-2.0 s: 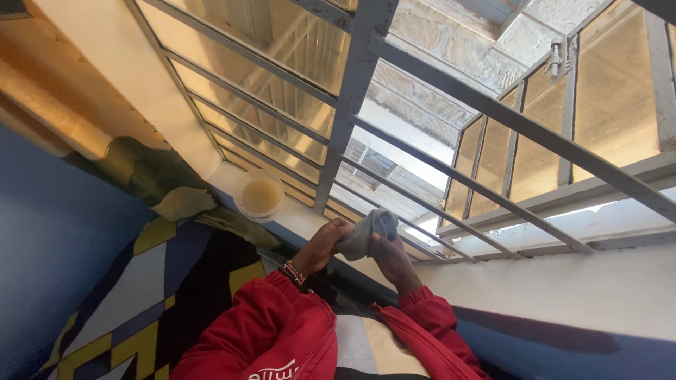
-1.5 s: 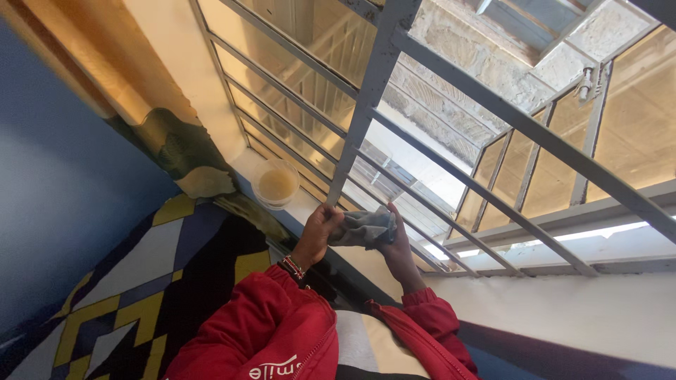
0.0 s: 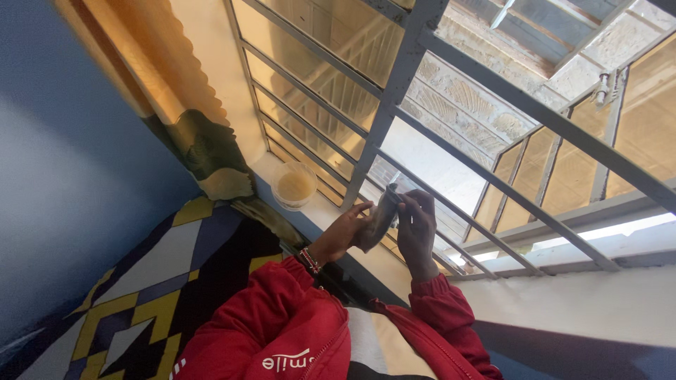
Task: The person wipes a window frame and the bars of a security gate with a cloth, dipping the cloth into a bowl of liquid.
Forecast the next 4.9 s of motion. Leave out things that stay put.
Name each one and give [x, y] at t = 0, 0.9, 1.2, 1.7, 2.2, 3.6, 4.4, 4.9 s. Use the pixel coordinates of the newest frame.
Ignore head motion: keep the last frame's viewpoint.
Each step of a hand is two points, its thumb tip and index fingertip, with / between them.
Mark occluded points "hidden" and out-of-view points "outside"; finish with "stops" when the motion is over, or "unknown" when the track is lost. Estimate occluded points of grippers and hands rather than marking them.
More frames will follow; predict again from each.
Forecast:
grey-blue cloth: [380, 218] [392, 229] [396, 223] [384, 230] [388, 228] [367, 181] [392, 232] [402, 240]
left hand: [367, 215]/[374, 205] [366, 215]/[357, 200] [352, 217]/[354, 183] [364, 212]/[372, 182] [372, 236]/[377, 214] [306, 179]/[308, 154] [313, 176]/[324, 174] [388, 224]/[394, 221]
right hand: [400, 203]/[396, 194] [424, 217]/[420, 214] [460, 212]/[453, 211] [400, 230]/[405, 206] [394, 218]/[388, 209] [413, 237]/[435, 196] [462, 237]/[452, 230] [423, 247]/[418, 239]

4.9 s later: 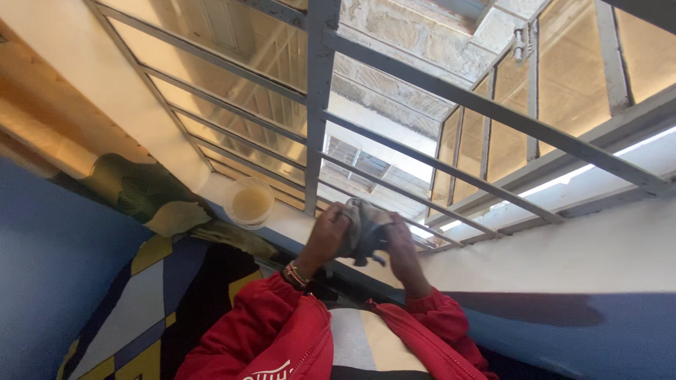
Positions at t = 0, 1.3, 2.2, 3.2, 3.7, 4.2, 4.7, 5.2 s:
grey-blue cloth: [364, 228] [408, 218] [432, 237] [359, 202] [438, 241] [353, 209] [424, 228] [443, 230]
left hand: [345, 218]/[351, 213] [390, 204]/[387, 184] [429, 233]/[428, 232] [354, 193]/[354, 193] [435, 236]/[435, 233] [348, 193]/[351, 184] [414, 225]/[412, 222] [432, 238]/[442, 228]
right hand: [388, 228]/[381, 221] [422, 218]/[437, 205] [442, 237]/[440, 235] [369, 200]/[368, 198] [449, 239]/[448, 234] [362, 206]/[362, 202] [429, 229]/[426, 223] [436, 238]/[450, 219]

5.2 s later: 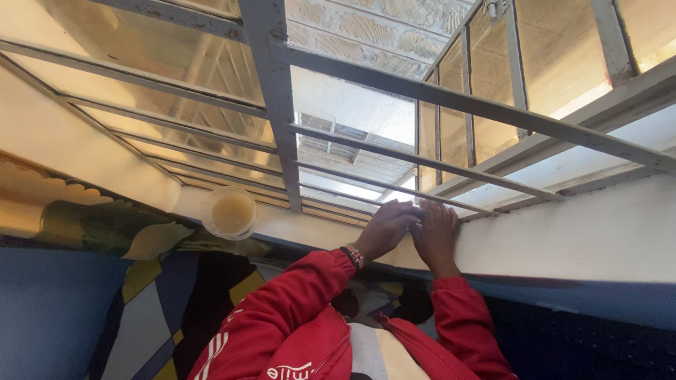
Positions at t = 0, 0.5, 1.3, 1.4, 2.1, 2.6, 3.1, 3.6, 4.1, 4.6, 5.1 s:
grey-blue cloth: [415, 216] [397, 207] [452, 221] [453, 221] [444, 250] [418, 228] [430, 221] [299, 209] [424, 229] [431, 235] [305, 204]
left hand: [404, 227]/[412, 216] [394, 220]/[384, 209] [430, 256]/[438, 244] [427, 246]/[433, 233] [446, 283]/[455, 278] [409, 227]/[418, 215] [420, 218]/[409, 210] [282, 191]/[284, 189] [423, 220]/[408, 219] [424, 222]/[416, 220] [296, 189]/[293, 189]
right hand: [411, 223]/[422, 202] [398, 222]/[412, 196] [426, 237]/[443, 222] [433, 226]/[456, 210] [415, 246]/[433, 237] [415, 223]/[418, 210] [442, 216]/[441, 210] [303, 205]/[307, 198] [436, 230]/[429, 220] [446, 229]/[444, 226] [314, 201]/[313, 197]

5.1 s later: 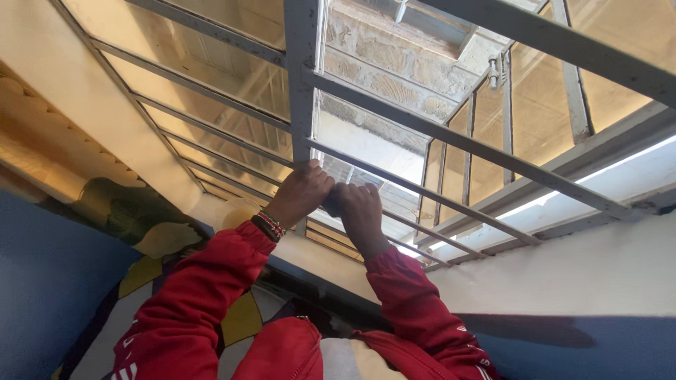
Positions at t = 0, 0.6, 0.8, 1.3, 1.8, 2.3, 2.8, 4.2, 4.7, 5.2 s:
grey-blue cloth: [334, 201] [468, 266] [426, 241] [339, 200] [467, 269] [370, 217] [366, 214] [433, 247] [428, 269] [405, 271]
left hand: [329, 187]/[326, 186] [465, 254]/[460, 249] [425, 229]/[418, 229] [330, 185]/[327, 181] [462, 255]/[456, 252] [364, 203]/[364, 200] [356, 199]/[360, 195] [418, 256]/[420, 249] [421, 352]/[420, 338] [380, 263]/[390, 252]
right hand: [341, 200]/[342, 196] [482, 257]/[479, 255] [436, 235]/[436, 236] [343, 203]/[348, 195] [475, 261]/[477, 256] [377, 217]/[379, 214] [377, 214]/[375, 205] [432, 277]/[440, 257] [450, 276]/[429, 252] [422, 292]/[420, 269]

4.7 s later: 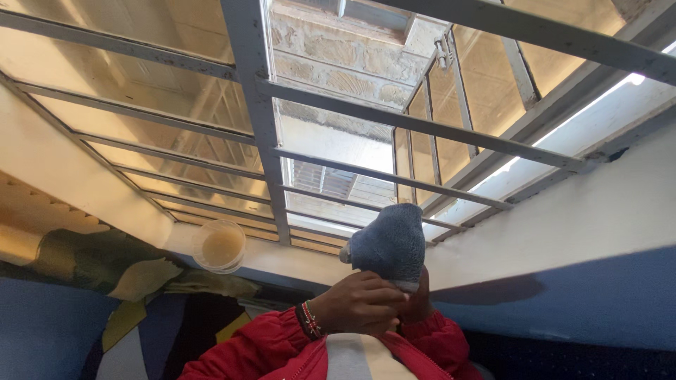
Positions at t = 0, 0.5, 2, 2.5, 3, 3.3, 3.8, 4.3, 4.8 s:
grey-blue cloth: [389, 246] [367, 254] [458, 205] [301, 192] [396, 203] [463, 207] [388, 199] [306, 195] [344, 265]
left hand: [394, 326]/[391, 313] [342, 252]/[351, 239] [467, 204]/[446, 192] [300, 170]/[296, 172] [386, 193]/[378, 187] [458, 201]/[449, 191] [381, 185]/[377, 183] [308, 174]/[311, 171] [326, 258]/[326, 252]
right hand: [411, 248]/[389, 231] [385, 270]/[381, 248] [471, 195]/[473, 183] [305, 196]/[320, 184] [407, 195]/[405, 185] [479, 200]/[475, 190] [399, 192]/[400, 183] [317, 206]/[316, 184] [357, 261]/[352, 247]

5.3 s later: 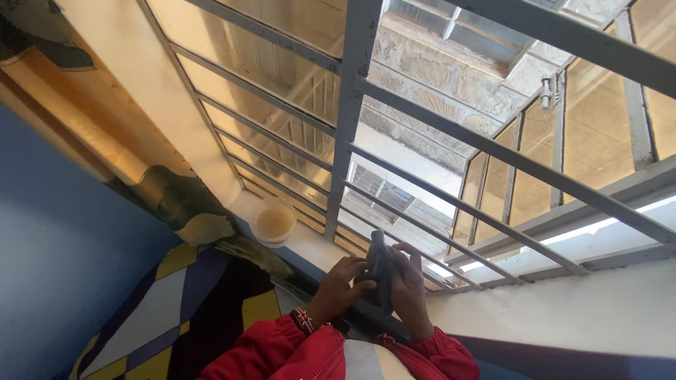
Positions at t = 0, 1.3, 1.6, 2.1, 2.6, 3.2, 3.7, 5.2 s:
grey-blue cloth: [378, 271] [340, 259] [336, 261] [318, 244] [271, 201] [279, 204] [279, 200] [287, 194]
left hand: [372, 284]/[368, 267] [323, 254]/[337, 244] [299, 259]/[319, 251] [302, 251]/[303, 244] [265, 217]/[259, 214] [269, 209]/[266, 212] [269, 209]/[266, 212] [275, 181]/[285, 179]
right hand: [388, 261]/[383, 248] [359, 252]/[351, 248] [353, 254]/[348, 245] [322, 239]/[322, 231] [275, 196]/[277, 199] [279, 204]/[277, 204] [282, 198]/[281, 196] [285, 186]/[285, 189]

